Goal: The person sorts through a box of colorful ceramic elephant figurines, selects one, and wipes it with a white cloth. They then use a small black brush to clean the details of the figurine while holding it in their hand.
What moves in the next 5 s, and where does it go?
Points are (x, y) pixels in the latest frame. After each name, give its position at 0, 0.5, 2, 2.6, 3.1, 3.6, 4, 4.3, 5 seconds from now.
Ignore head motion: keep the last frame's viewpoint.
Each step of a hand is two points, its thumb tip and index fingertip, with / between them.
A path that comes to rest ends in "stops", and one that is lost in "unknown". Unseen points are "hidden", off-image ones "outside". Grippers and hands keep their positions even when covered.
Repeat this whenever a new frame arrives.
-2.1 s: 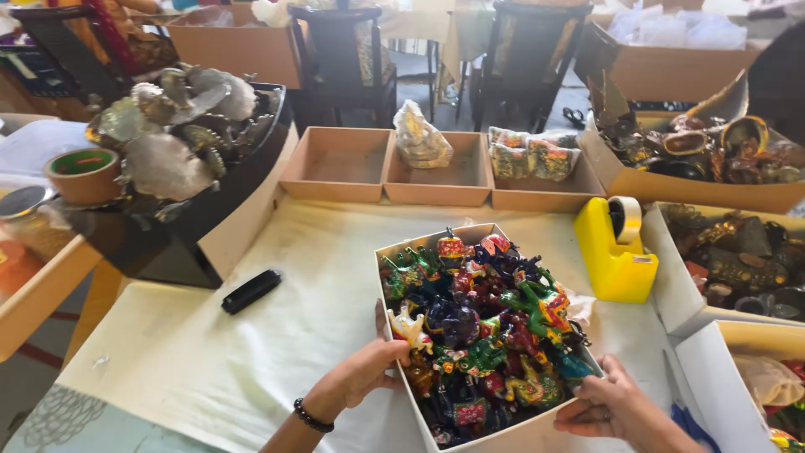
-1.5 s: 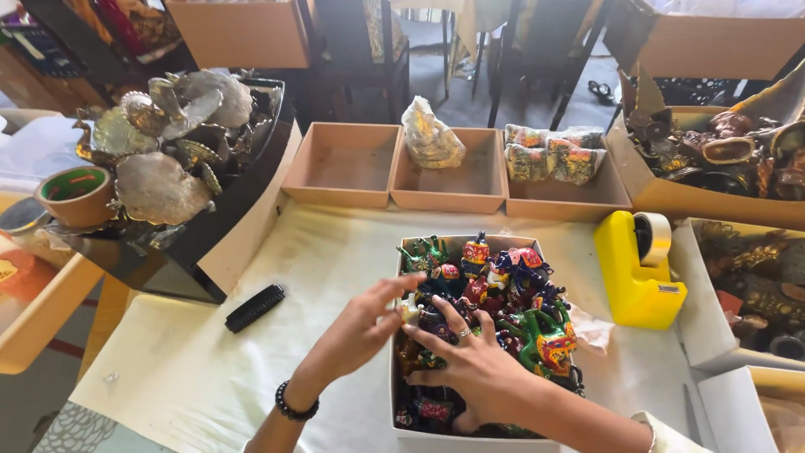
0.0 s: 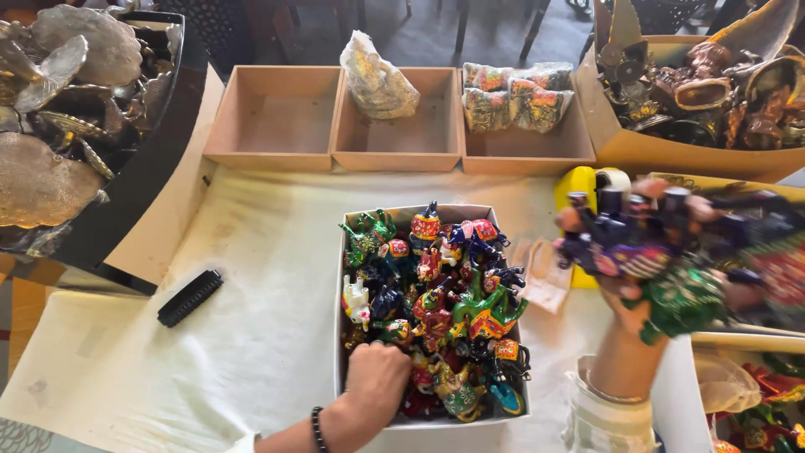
purple horse figurine with pink hooves: hidden hidden (332, 255) (321, 240) stops
dark purple elephant figurine with checkered saddle: (616, 242) (666, 257) (638, 240) (634, 247) (634, 258) (631, 272) (654, 284) (675, 292) (738, 323)
large navy elephant figurine with red saddle: (761, 258) (769, 286) (758, 294) (746, 300) (751, 320) (742, 348) (779, 374) outside outside
round green elephant figurine: (683, 299) (716, 329) (531, 394) stops
left hand: (389, 372)/(390, 376) (395, 378)/(371, 377) (291, 284)/(314, 279) (301, 246)/(305, 212) (482, 398)/(474, 335) (430, 345)/(423, 328) (458, 342)/(449, 344) (433, 328)/(426, 329) (403, 279)/(427, 272)
right hand: (703, 221)/(677, 208) (762, 289)/(762, 240) (726, 261)/(742, 225) (707, 271)/(732, 234) (715, 290)/(726, 248) (714, 306)/(718, 258) (737, 366)/(765, 270) (780, 385)/(801, 300) outside

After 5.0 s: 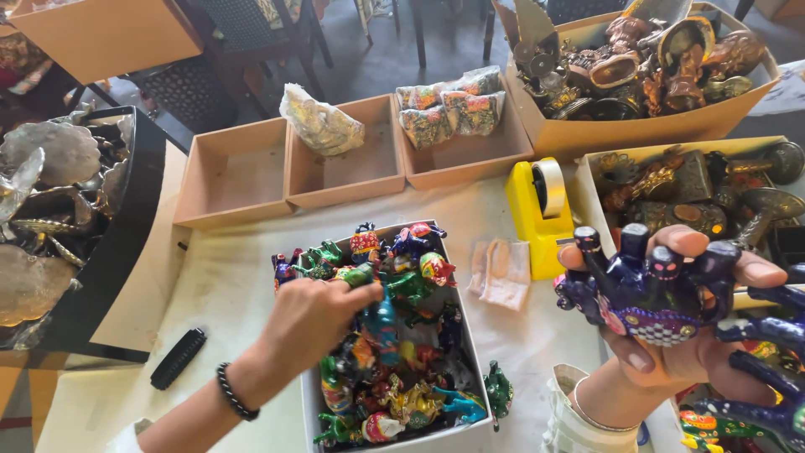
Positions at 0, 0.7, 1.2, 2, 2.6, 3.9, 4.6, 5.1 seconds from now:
teal horse figurine with red saddle: (384, 327) (373, 327) (402, 268) (375, 202) (453, 289) (370, 236) (369, 290) (369, 294)
green long-legged animal figurine: (410, 286) (410, 286) hidden hidden hidden (389, 269) (389, 343) (388, 339)
dark purple elephant figurine with checkered saddle: (652, 292) (608, 285) (613, 286) (614, 287) (598, 301) (636, 288) (586, 275) (615, 273)
large navy elephant figurine with red saddle: (767, 396) (737, 349) (743, 352) (725, 358) (726, 359) (733, 373) (718, 346) (736, 347)
left hand: (355, 304)/(377, 293) (350, 309)/(350, 299) (404, 287)/(442, 297) (360, 232)/(377, 237) (414, 312)/(410, 293) (364, 283)/(364, 278) (354, 328)/(356, 327) (363, 329)/(357, 323)
right hand: (759, 392)/(766, 281) (713, 346)/(706, 267) (706, 333)/(709, 271) (735, 379)/(721, 268) (720, 396)/(698, 284) (748, 385)/(739, 273) (676, 302)/(661, 264) (718, 325)/(712, 259)

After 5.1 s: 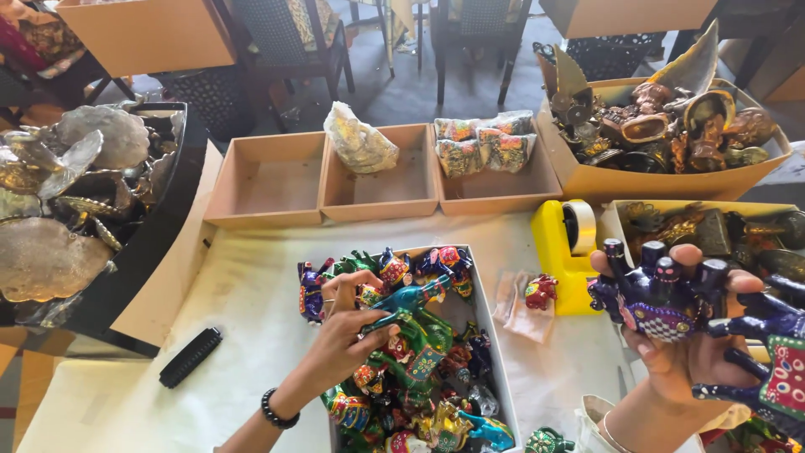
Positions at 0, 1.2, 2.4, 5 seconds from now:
teal horse figurine with red saddle: (405, 301) (436, 322) (472, 329) (255, 230)
green long-legged animal figurine: (421, 346) (452, 344) (442, 297) (236, 228)
dark purple elephant figurine with checkered saddle: (657, 297) (605, 295) (612, 287) hidden
large navy elephant figurine with red saddle: (774, 371) (713, 374) (699, 368) hidden
left hand: (397, 334)/(389, 328) (443, 386)/(471, 322) (443, 339)/(454, 330) (272, 253)/(287, 221)
right hand: (756, 350)/(751, 290) (679, 341)/(677, 293) (711, 278)/(683, 271) unknown

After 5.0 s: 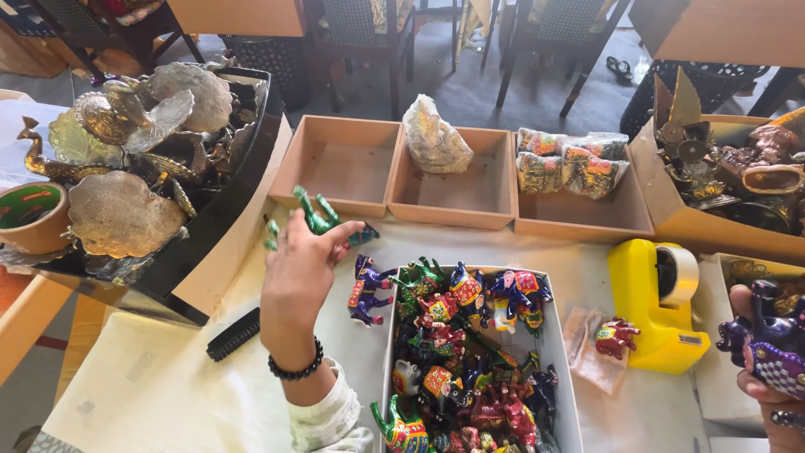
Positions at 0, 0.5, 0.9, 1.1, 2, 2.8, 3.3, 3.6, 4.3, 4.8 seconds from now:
teal horse figurine with red saddle: (333, 232) (368, 270) stops
green long-legged animal figurine: (306, 221) (354, 286) stops
dark purple elephant figurine with checkered saddle: hidden hidden hidden (774, 404) (800, 423) (488, 384) (466, 410) stops
round green elephant figurine: outside outside outside outside outside outside outside outside (635, 402) (412, 389)
left hand: (335, 254)/(356, 222) (367, 259)/(354, 217) (476, 420)/(508, 370) outside/(492, 450) (432, 420)/(432, 405) (449, 407)/(469, 384) (387, 446)/(389, 432) (376, 427)/(380, 416) (370, 422)/(388, 416) (335, 346)/(370, 337)

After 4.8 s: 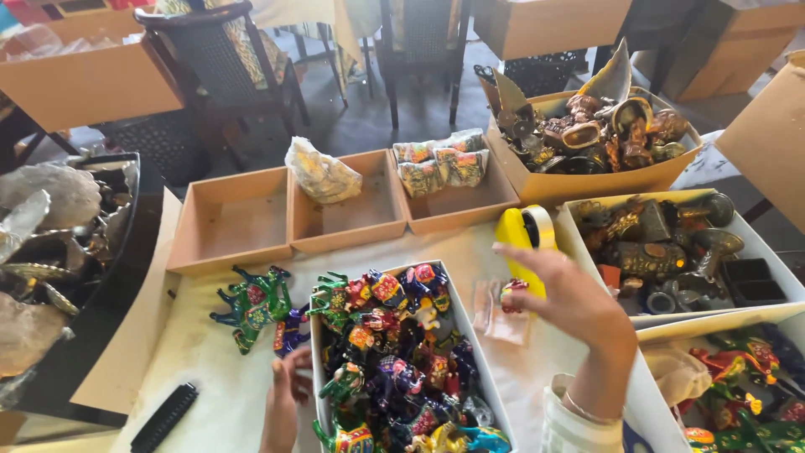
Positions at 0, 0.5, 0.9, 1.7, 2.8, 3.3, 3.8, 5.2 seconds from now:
white box of colorful figurines: (405, 367) (405, 367) (405, 367) (405, 367) (405, 367) (405, 367) (405, 367) (424, 371)
small red elephant figurine: (513, 296) (513, 296) (512, 299) (508, 301) (480, 257) (461, 370) stops
left hand: (279, 369)/(317, 353) (314, 366)/(314, 349) (319, 369)/(317, 350) (321, 375)/(316, 354) (319, 374)/(313, 368) (317, 372)/(326, 371) (300, 372)/(312, 398) unknown
right hand: (508, 299)/(496, 242) (508, 299)/(500, 254) (515, 299)/(514, 272) (514, 292)/(503, 271) (494, 253)/(512, 219) (480, 260)/(474, 251) (460, 315)/(479, 311) (482, 323)/(492, 317)

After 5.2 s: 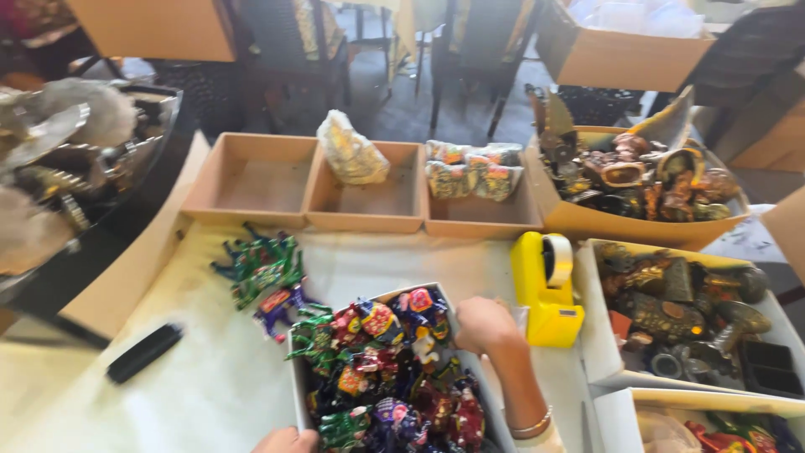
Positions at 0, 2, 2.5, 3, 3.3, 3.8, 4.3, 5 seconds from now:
white box of colorful figurines: (390, 377) hidden (17, 437) stops
purple horse figurine with pink hooves: (287, 310) (287, 310) (287, 310) (287, 310) (279, 325) (291, 351) (399, 437) (391, 442)
small black brush: (143, 354) (143, 354) (140, 362) (191, 389) stops
small white cloth: (481, 340) (481, 340) (481, 340) (481, 340) (493, 353) (500, 382) (450, 439) outside
right hand: (461, 342)/(473, 338) (308, 382)/(291, 373) (178, 383)/(159, 378) outside/(269, 452) (461, 356)/(468, 324) (478, 369)/(471, 354) (479, 392)/(464, 373) outside/(388, 426)

